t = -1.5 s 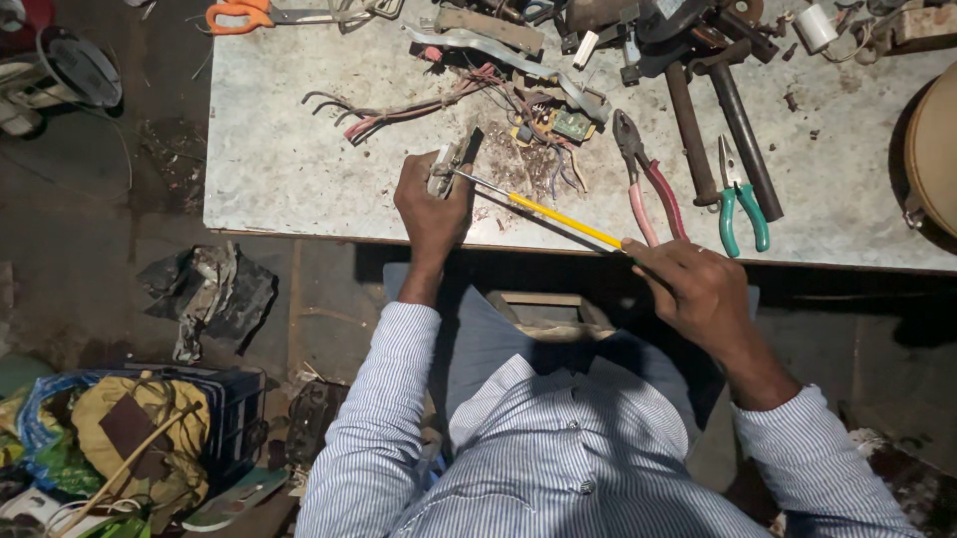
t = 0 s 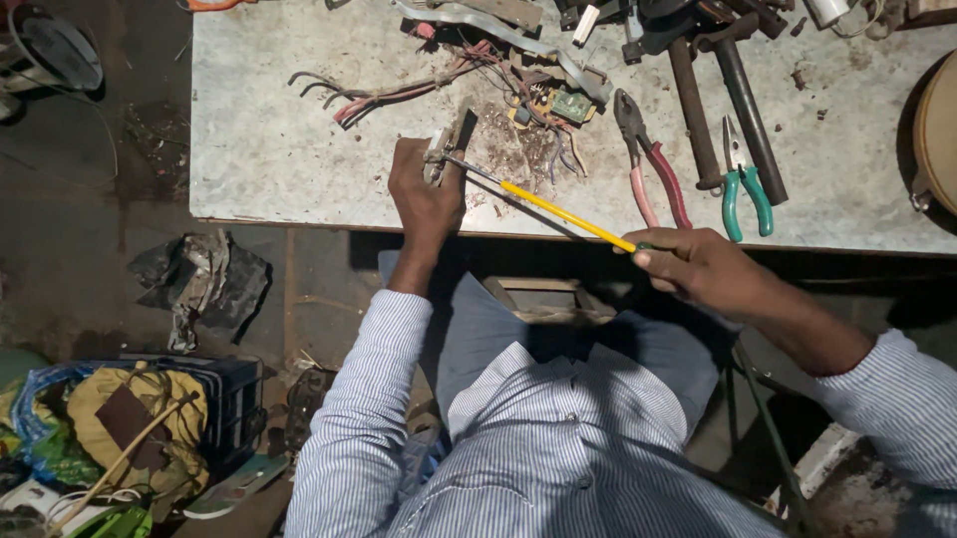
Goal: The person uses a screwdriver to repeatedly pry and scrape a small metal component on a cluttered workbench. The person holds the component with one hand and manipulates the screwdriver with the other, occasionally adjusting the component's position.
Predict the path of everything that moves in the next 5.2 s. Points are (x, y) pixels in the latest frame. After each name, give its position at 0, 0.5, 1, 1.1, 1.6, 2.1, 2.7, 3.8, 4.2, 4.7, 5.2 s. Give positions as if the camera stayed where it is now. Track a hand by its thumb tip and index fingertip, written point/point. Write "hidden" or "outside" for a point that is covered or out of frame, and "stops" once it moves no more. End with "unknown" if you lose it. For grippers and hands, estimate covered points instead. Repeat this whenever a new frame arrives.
right hand: (640, 260)/(621, 247) (654, 260)/(640, 230) (643, 267)/(644, 239) (641, 270)/(644, 238) (649, 250)/(642, 270) (653, 252)/(644, 258) (647, 257)/(654, 233) (651, 255)/(628, 270) (639, 269)/(642, 241) (643, 254)/(641, 253) (643, 259)/(642, 267)

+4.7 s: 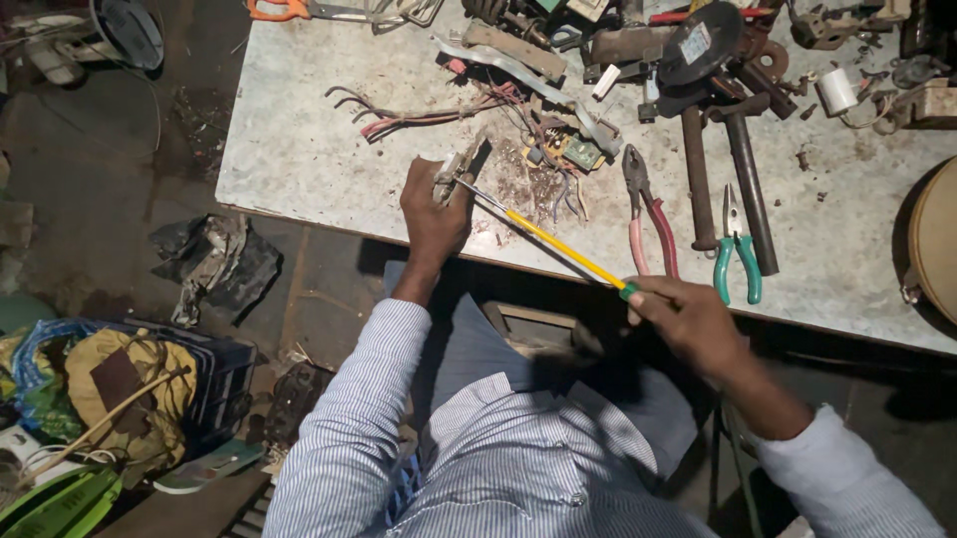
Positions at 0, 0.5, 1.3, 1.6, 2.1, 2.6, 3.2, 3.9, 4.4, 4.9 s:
yellow screwdriver with green handle: (573, 256) (575, 256) (574, 245) (578, 246) (580, 258) (587, 262) (576, 263) (592, 222) (593, 198) (588, 179)
small metal component: (458, 170) (459, 171) (462, 166) (468, 164) (470, 166) (477, 165) (471, 169) (473, 168) (465, 167) (455, 170)
right hand: (636, 295)/(634, 293) (635, 299)/(634, 307) (634, 288)/(634, 307) (637, 305)/(642, 289) (639, 315)/(650, 308) (652, 305)/(633, 307) (632, 322)/(638, 295) (653, 260)/(660, 230) (659, 220)/(664, 217) (639, 210)/(627, 168)

